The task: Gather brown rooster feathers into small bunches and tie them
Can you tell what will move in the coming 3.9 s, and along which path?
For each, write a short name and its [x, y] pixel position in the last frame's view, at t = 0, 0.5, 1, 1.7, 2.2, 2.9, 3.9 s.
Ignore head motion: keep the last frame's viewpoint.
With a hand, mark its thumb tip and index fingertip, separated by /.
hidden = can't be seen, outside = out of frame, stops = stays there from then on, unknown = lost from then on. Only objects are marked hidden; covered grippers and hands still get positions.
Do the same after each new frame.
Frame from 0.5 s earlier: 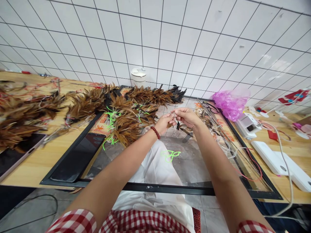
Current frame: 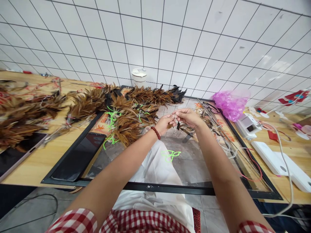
small bunch of brown feathers: [173, 121] [173, 122] [169, 119] [168, 119] [169, 119] [172, 121] [166, 118]
dark rooster feather: [178, 125] [178, 125] [178, 125] [175, 120] [168, 119] hidden hidden
left hand: [176, 115]/[176, 118] [176, 114]/[175, 118] [172, 111]/[170, 115] [170, 110]/[170, 114] [172, 110]/[171, 114] [177, 113]/[177, 116] [168, 109]/[168, 113]

